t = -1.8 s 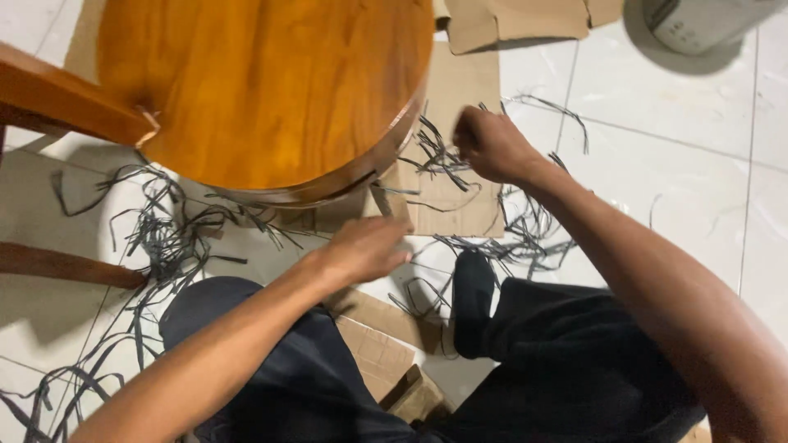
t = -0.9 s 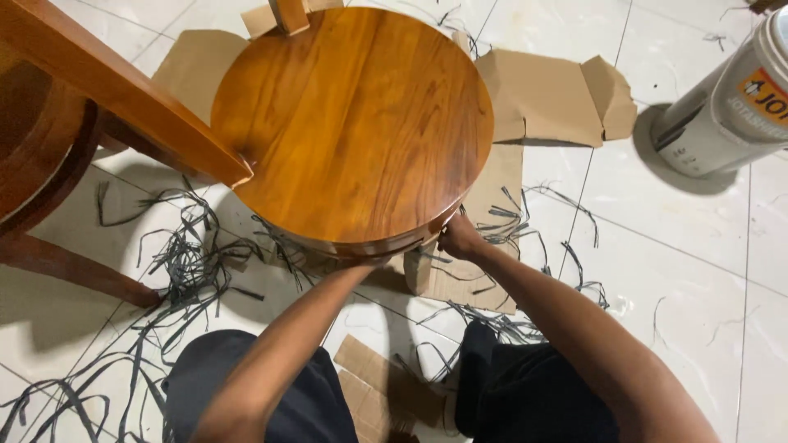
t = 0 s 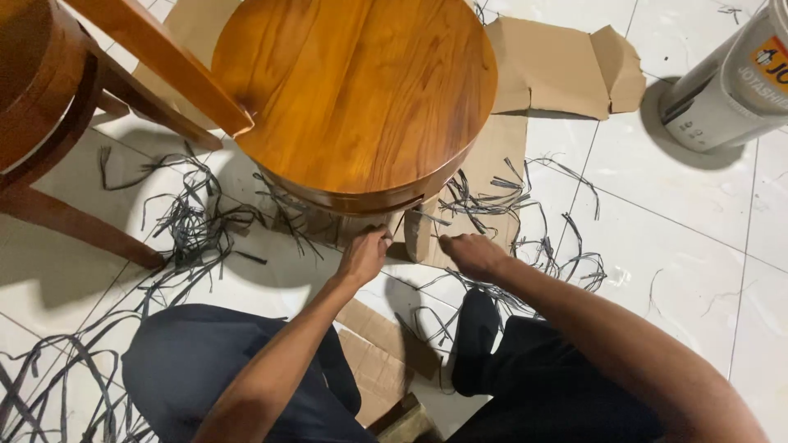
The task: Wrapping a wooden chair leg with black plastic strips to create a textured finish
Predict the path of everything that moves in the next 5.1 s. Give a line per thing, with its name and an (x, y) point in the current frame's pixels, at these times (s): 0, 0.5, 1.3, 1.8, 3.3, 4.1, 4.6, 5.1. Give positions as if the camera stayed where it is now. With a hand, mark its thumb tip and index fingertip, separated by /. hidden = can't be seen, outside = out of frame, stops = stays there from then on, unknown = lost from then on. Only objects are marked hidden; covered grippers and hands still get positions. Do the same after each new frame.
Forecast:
black plastic strip: (412, 239) (412, 254) (414, 258) (403, 239) (419, 230) (425, 228) (426, 231) (416, 230)
left hand: (390, 241)/(390, 238) (390, 261)/(393, 260) (411, 270)/(411, 271) (396, 242)/(400, 238) (389, 229)/(390, 230) (409, 234)/(401, 229) (406, 235)/(400, 242) (404, 236)/(398, 236)
right hand: (456, 253)/(448, 253) (436, 253)/(432, 252) (418, 245)/(411, 240) (409, 250)/(404, 245) (447, 232)/(439, 236) (452, 231)/(442, 235) (456, 232)/(447, 236) (426, 236)/(432, 232)

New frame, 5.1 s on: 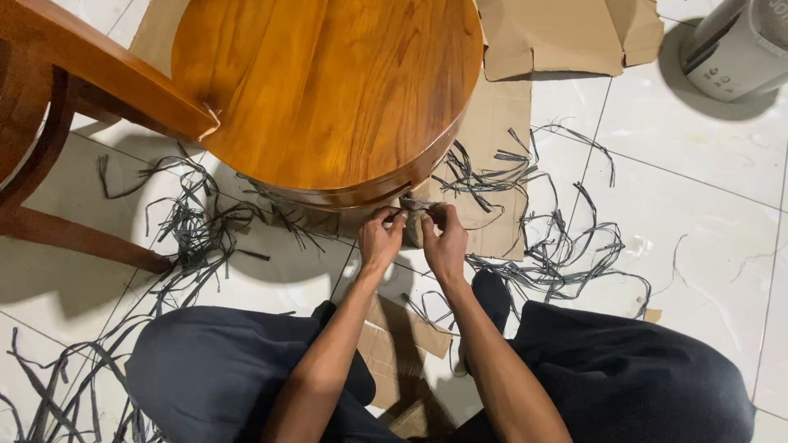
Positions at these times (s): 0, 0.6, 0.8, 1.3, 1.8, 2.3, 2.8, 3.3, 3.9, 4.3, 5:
left hand: (404, 218)/(398, 218) (411, 213)/(405, 210) (408, 213)/(407, 219) (412, 216)/(410, 221) (410, 219)/(408, 221) (410, 220)/(403, 218) (411, 220)/(410, 214) (412, 218)/(411, 216) (398, 210)/(397, 206) stops
right hand: (424, 216)/(431, 212) (417, 220)/(409, 226) (416, 220)/(414, 228) (421, 215)/(417, 221) (420, 211)/(417, 217) (420, 214)/(424, 215) (424, 215)/(424, 214) (424, 214)/(425, 213) (434, 214)/(433, 214) (437, 242)/(435, 240) (450, 267)/(450, 265)

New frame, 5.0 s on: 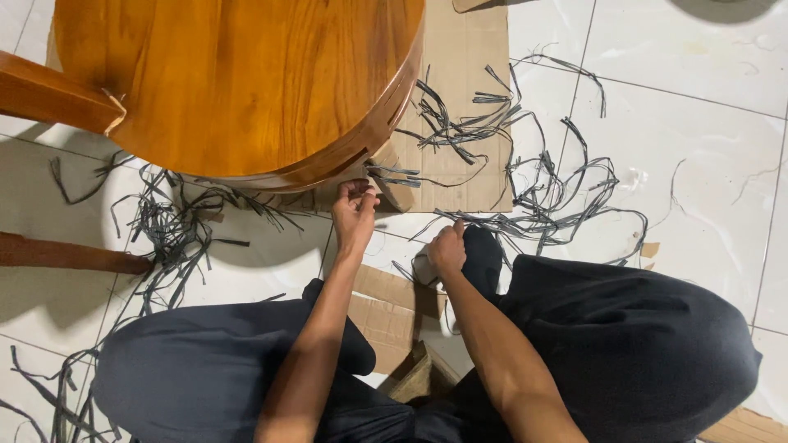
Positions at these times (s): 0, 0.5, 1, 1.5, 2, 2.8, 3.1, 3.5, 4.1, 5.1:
black plastic strip: (426, 228) (424, 232) (428, 225) (364, 215) (360, 210) (391, 184) (392, 184) (376, 194) (362, 219) (360, 232)
left hand: (373, 191)/(368, 184) (370, 193)/(365, 185) (368, 196)/(365, 188) (384, 201)/(379, 199) (382, 200)/(380, 201) (375, 175)/(360, 180) (370, 173)/(358, 183) (342, 178)/(344, 179) (359, 196)/(369, 195) (373, 213)/(380, 209)
right hand: (440, 238)/(440, 236) (431, 243)/(442, 236) (423, 237)/(436, 223) (371, 228)/(378, 196) (375, 213)/(380, 212) (406, 166)/(401, 165) (408, 169)/(403, 168) (406, 194)/(400, 196) (382, 214)/(381, 214) (391, 209)/(388, 197)

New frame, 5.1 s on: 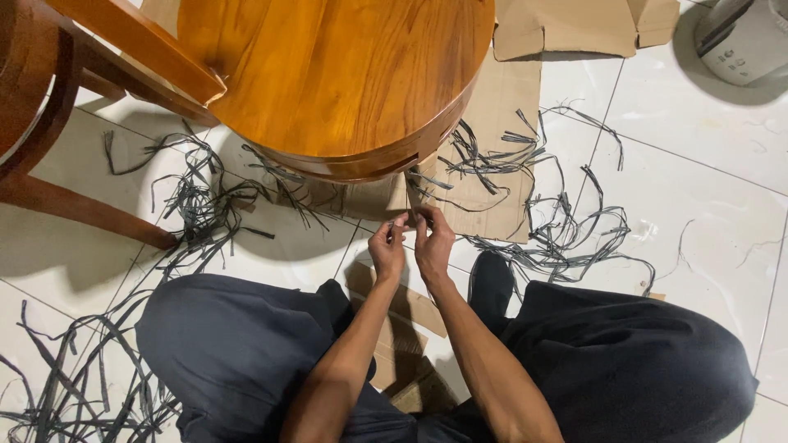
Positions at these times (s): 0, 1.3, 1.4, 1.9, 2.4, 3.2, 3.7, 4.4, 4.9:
black plastic strip: (409, 221) (406, 212) (408, 210) (419, 218) (412, 207) (415, 204) (422, 209) (414, 211) (409, 207)
left hand: (400, 220)/(406, 218) (402, 216)/(400, 200) (406, 216)/(407, 202) (413, 221)/(412, 221) (401, 212)/(406, 201) (412, 211)/(407, 206) (425, 202)/(423, 206) (412, 201)/(411, 201) (410, 205)/(409, 199)
right hand: (419, 217)/(419, 206) (413, 215)/(405, 214) (414, 215)/(405, 215) (429, 207)/(426, 204) (422, 212)/(423, 208) (421, 213)/(423, 208) (421, 214)/(422, 210) (419, 212)/(418, 208) (418, 218)/(414, 207)

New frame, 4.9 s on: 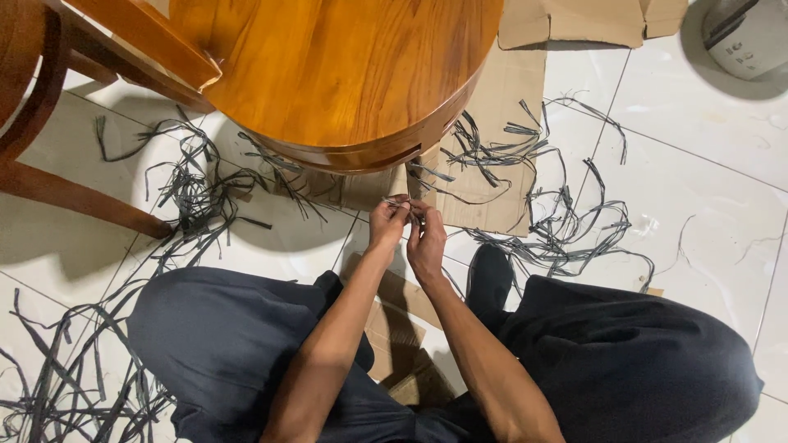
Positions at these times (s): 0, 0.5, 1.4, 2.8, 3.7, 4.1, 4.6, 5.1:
black plastic strip: (406, 207) (411, 218) (407, 213) (404, 212) (420, 199) (408, 197) (411, 193) (418, 196)
left hand: (407, 205)/(407, 198) (409, 206)/(411, 205) (397, 200)/(399, 204) (403, 202)/(404, 213) (387, 190)/(394, 198) (387, 197)/(392, 203) (390, 195)/(379, 182) (418, 197)/(413, 196)
right hand: (415, 219)/(411, 208) (410, 219)/(407, 213) (413, 219)/(409, 214) (412, 214)/(411, 216) (456, 199)/(455, 201) (420, 206)/(435, 194) (435, 198)/(426, 200) (434, 198)/(425, 202)

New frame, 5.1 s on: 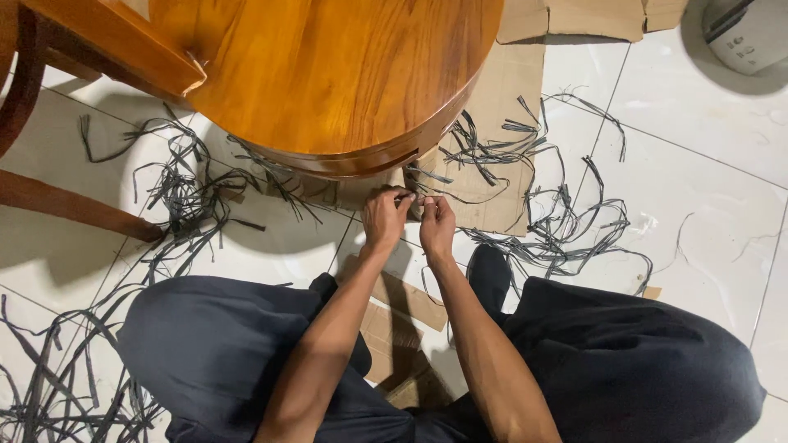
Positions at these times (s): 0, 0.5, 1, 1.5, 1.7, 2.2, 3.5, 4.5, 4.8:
right hand: (429, 199)/(419, 203) (420, 202)/(412, 210) (421, 207)/(420, 210) (426, 197)/(421, 202) (424, 200)/(420, 204) (414, 204)/(415, 208) (423, 196)/(419, 208) (416, 199)/(415, 200) (416, 200)/(412, 198)

